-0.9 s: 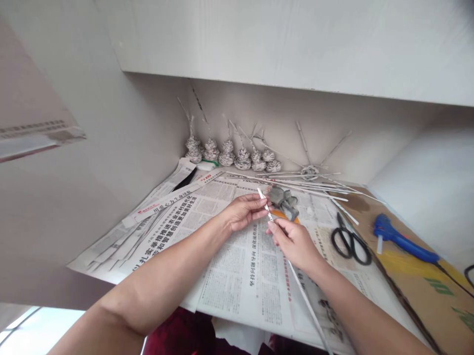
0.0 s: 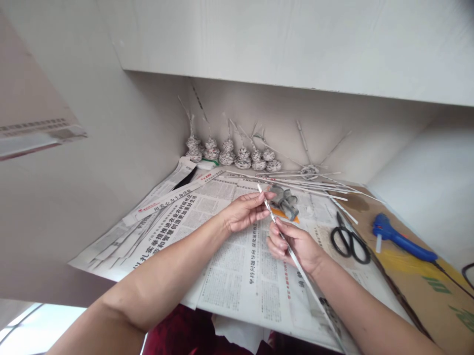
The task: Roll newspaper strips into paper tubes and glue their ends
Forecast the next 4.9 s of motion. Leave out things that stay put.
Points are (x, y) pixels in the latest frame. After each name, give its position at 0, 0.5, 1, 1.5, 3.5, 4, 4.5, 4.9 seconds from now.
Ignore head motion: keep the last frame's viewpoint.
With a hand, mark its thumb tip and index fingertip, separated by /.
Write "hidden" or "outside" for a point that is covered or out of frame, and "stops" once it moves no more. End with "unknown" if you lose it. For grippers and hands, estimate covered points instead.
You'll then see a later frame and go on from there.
rolled newspaper tube: (298, 266) (297, 268) (297, 269) (297, 270) (320, 254) (276, 197) (279, 179) hidden
left hand: (265, 197)/(273, 195) (266, 198)/(272, 197) (265, 199)/(270, 198) (266, 198)/(272, 197) (251, 186)/(247, 192) (251, 187)/(248, 199) (256, 196)/(253, 198) (254, 194)/(256, 196)
right hand: (277, 219)/(277, 233) (278, 217)/(276, 233) (273, 220)/(269, 232) (276, 219)/(274, 235) (307, 198)/(302, 207) (321, 195)/(318, 198) (299, 171)/(294, 171) (280, 196)/(279, 198)

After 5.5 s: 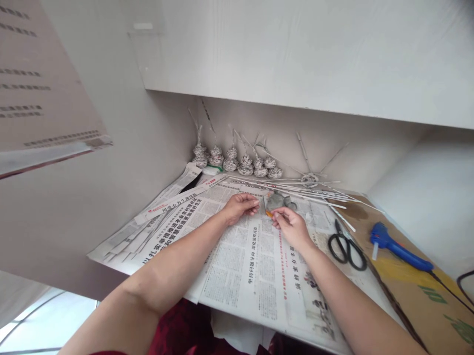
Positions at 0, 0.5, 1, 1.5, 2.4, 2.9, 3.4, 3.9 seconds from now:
long newspaper strip: (182, 197) (182, 197) (182, 197) (182, 197) (182, 197) (179, 195) (183, 196) (234, 253)
left hand: (260, 203)/(257, 203) (268, 214)/(272, 196) (274, 210)/(274, 209) (267, 207)/(267, 204) (253, 197)/(243, 197) (205, 192)/(198, 187) (206, 195)/(200, 184) (266, 217)/(265, 205)
right hand: (275, 213)/(272, 213) (284, 206)/(283, 208) (281, 212)/(281, 202) (276, 212)/(273, 206) (275, 212)/(271, 208) (276, 212)/(272, 207) (278, 211)/(274, 205) (276, 213)/(263, 221)

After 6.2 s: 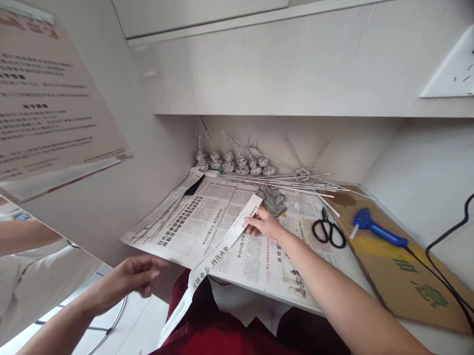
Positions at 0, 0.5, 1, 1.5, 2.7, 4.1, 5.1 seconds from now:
long newspaper strip: (209, 262) (211, 257) (221, 253) (222, 249) (213, 256) stops
crumpled gray cloth: (272, 200) (272, 200) (272, 200) (266, 194) (277, 185) (265, 195) (265, 193)
left hand: (167, 265)/(172, 264) (239, 221)/(244, 198) (253, 195)/(253, 195) (251, 197)/(255, 197) (253, 210)/(261, 213) stops
right hand: (244, 220)/(247, 219) (243, 220)/(244, 220) (245, 213)/(247, 220) (266, 203)/(264, 193) (272, 178)/(279, 181) (266, 193)/(271, 199) (264, 195)/(268, 185)

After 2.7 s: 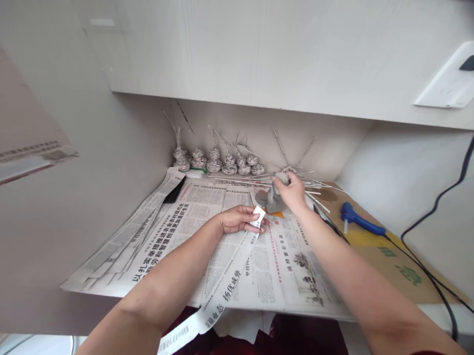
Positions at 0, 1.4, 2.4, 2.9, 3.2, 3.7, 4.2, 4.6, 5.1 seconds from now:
crumpled gray cloth: (277, 186) (263, 198) (262, 195) stops
left hand: (259, 217)/(266, 219) (259, 217)/(266, 218) (259, 217)/(266, 217) (259, 216)/(266, 218) (260, 215)/(267, 218) (260, 207)/(263, 208) (263, 210)/(264, 211) (259, 202)/(259, 212) (264, 209)/(273, 212)
right hand: (273, 179)/(278, 182) (264, 195)/(268, 201) (261, 198)/(264, 186) (262, 198)/(264, 201) (265, 203)/(261, 199) (269, 197)/(267, 200) (265, 202)/(262, 203) (268, 200)/(266, 202) (273, 198)/(269, 199)

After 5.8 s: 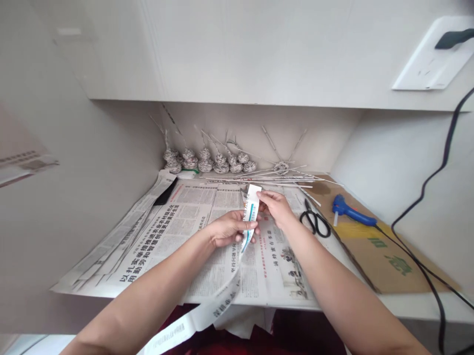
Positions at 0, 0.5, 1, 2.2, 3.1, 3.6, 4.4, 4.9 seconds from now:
long newspaper strip: (225, 294) (190, 288) (206, 301) (220, 279) (207, 285) stops
right hand: (258, 193)/(257, 198) (257, 194)/(259, 200) (252, 198)/(253, 204) (249, 201)/(248, 205) (248, 201)/(247, 204) (251, 199)/(248, 203) (249, 202)/(247, 204) (248, 202)/(249, 204)

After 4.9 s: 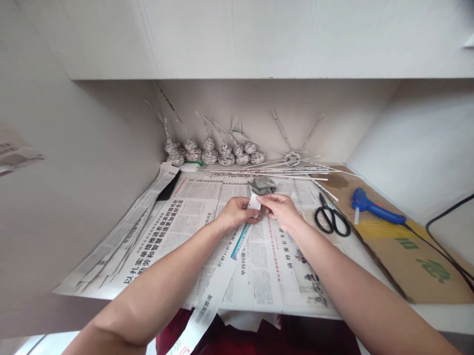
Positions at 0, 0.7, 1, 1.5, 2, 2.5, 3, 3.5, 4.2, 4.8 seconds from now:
long newspaper strip: (215, 287) (214, 286) (214, 286) (216, 286) (217, 284) (219, 283) (221, 279) (222, 275) (226, 268) (229, 264)
left hand: (264, 212)/(265, 209) (262, 205)/(262, 211) (267, 211)/(263, 213) (267, 209)/(265, 218) (269, 213)/(268, 220) (271, 216)/(271, 220) (271, 214)/(272, 222) stops

